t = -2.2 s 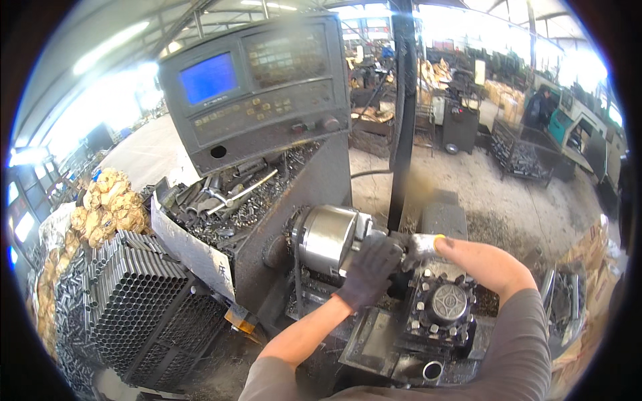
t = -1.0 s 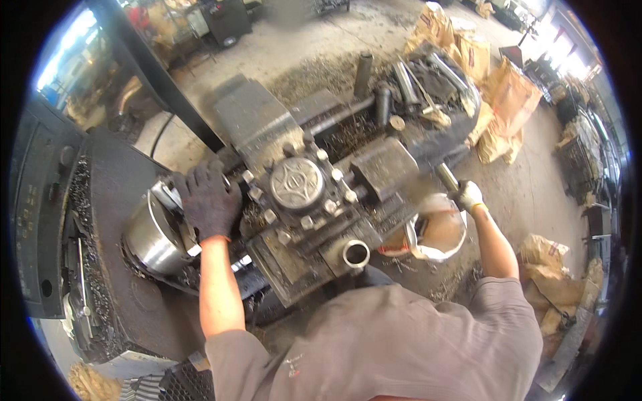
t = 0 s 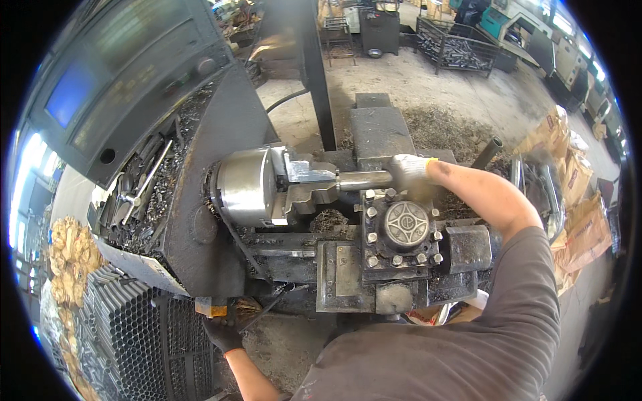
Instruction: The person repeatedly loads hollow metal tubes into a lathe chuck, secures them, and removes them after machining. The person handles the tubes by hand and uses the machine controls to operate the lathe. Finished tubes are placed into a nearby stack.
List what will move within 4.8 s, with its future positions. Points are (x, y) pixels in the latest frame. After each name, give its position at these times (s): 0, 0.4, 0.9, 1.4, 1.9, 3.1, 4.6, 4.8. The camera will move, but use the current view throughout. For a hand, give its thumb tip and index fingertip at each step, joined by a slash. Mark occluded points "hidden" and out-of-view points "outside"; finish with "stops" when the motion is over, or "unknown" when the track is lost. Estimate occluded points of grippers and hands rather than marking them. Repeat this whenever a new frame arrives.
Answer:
hollow steel tube: (365, 180) (355, 179) (316, 178) (315, 180) (315, 180) hidden hidden hidden
left hand: (205, 317)/(210, 308) (206, 312)/(215, 319) (209, 311)/(217, 309) (198, 247)/(181, 234) (252, 171)/(230, 150) outside unknown
right hand: (395, 190)/(393, 181) (394, 185)/(381, 178) (346, 179)/(336, 173) (433, 269)/(416, 260) (400, 316)/(391, 306) outside unknown

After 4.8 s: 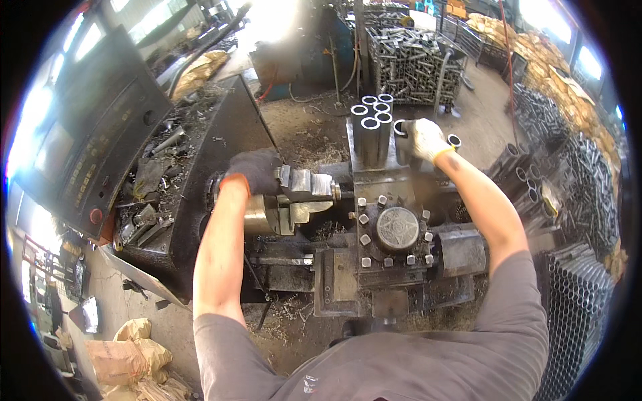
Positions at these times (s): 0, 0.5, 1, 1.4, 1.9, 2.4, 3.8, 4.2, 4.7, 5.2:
hollow steel tube: (326, 190) (326, 190) (326, 190) (343, 189) (360, 188) (388, 191) hidden (392, 193) (418, 161) (475, 295)
hollow steel tube: (402, 143) (284, 220) (344, 271) (342, 278) (342, 278) (342, 278) (358, 190) (316, 188) (328, 195) (328, 195)
left hand: (282, 192)/(276, 154) (305, 222)/(295, 216) (354, 289)/(344, 260) (350, 182)/(348, 168) (348, 195)/(345, 177) (345, 200)/(338, 183) (206, 333)/(221, 333) (206, 324)/(216, 329) (174, 305)/(161, 302) (139, 184)/(112, 176)
right hand: (398, 143)/(405, 136) (349, 181)/(345, 167) (347, 192)/(344, 190) (356, 185)/(351, 187) (383, 199)/(378, 204) (413, 193)/(407, 186) (380, 199)/(381, 188) (334, 193)/(323, 165) (416, 167)/(418, 152) (471, 303)/(476, 271)

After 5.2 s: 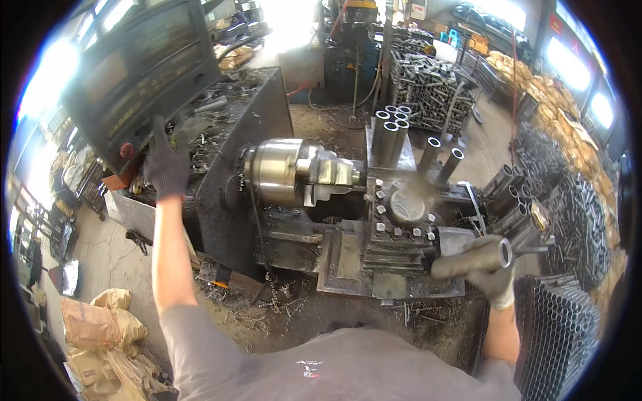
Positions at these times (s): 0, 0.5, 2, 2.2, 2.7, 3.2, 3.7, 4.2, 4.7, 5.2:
hollow steel tube: (471, 260) (375, 322) hidden hidden hidden hidden hidden hidden hidden hidden
left hand: (183, 130)/(157, 117) (373, 342)/(359, 317) outside outside outside outside outside unknown
right hand: (467, 273)/(471, 245) (375, 339)/(365, 326) unknown

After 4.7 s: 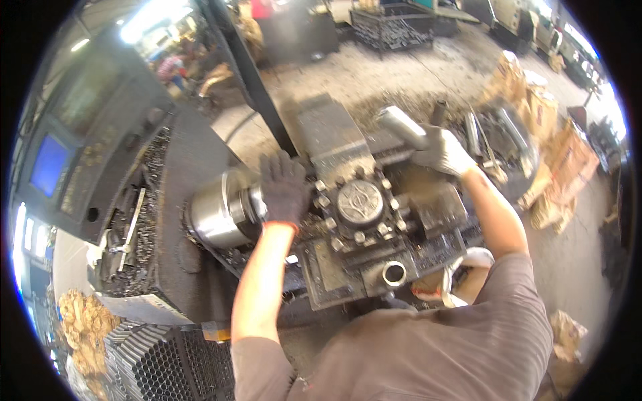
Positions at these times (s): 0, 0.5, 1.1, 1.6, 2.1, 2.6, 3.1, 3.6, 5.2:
hollow steel tube: (404, 128) (465, 276) hidden hidden hidden hidden hidden hidden hidden
hollow steel tube: (384, 276) (384, 276) (379, 277) (326, 159) (293, 191) (275, 195) (275, 195) (275, 195) hidden
left hand: (306, 184)/(295, 159) (332, 268)/(329, 262) (323, 239)/(323, 226) (271, 319)/(270, 315) (219, 345)/(230, 342) (218, 349)/(214, 350) (150, 159)/(126, 143) (277, 340)/(270, 336) (515, 400)/(511, 400)
right hand: (419, 154)/(419, 138) (480, 263)/(482, 266) (375, 283)/(376, 272) (359, 159)/(355, 149) (309, 181)/(303, 176) (332, 181)/(317, 163) (414, 254)/(397, 242) (350, 322)/(333, 322) outside

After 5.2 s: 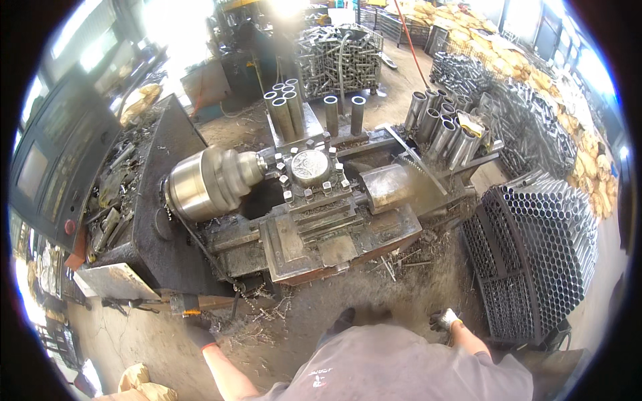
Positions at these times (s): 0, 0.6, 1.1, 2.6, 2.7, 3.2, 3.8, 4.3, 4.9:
hollow steel tube: (256, 164) (256, 164) (256, 164) (256, 164) (256, 164) (256, 164) (256, 164) (256, 164) (272, 160)
hollow steel tube: hidden hidden hidden (302, 340) (288, 325) (270, 240) (279, 238) stops
hollow steel tube: hidden hidden hidden (476, 199) (446, 177) (313, 113) (307, 109) stops
left hand: (186, 318)/(190, 313) (346, 283)/(341, 285) (468, 250)/(461, 247) (303, 330)/(290, 332) (291, 317)/(280, 317) (291, 239)/(278, 230) (299, 250)/(280, 228) (257, 252)/(241, 234) (267, 165)/(263, 154)
right hand: (430, 318)/(428, 318) (537, 249)/(542, 244) (579, 209)/(580, 217) (468, 203)/(467, 185) (440, 181)/(437, 164) (305, 111)/(312, 99) (292, 165)/(281, 147) (250, 96)/(248, 96) (287, 170)/(288, 170)

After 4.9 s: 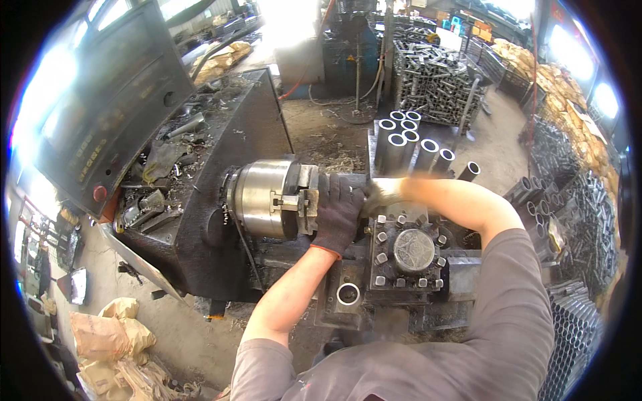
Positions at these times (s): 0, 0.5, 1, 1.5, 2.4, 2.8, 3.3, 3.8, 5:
hollow steel tube: (363, 196) (400, 208) (407, 215) hidden hidden (448, 180) (431, 323) (398, 320) hidden
hollow steel tube: (346, 300) (346, 300) (323, 276) (385, 200) (344, 207) (344, 207) (344, 207) (344, 207) hidden
left hand: (358, 203)/(357, 189) (359, 212)/(356, 194) (339, 276)/(334, 255) (275, 291)/(278, 287) (203, 317)/(213, 319) (155, 256)/(138, 246) (162, 205)/(143, 187) (300, 394)/(296, 392) outside
right hand: (372, 208)/(372, 208) (421, 215)/(413, 205) (387, 211)/(379, 194) (415, 210)/(415, 201) (391, 204)/(382, 195) (442, 191)/(448, 180) (423, 335)/(428, 312) (390, 333)/(397, 313) unknown

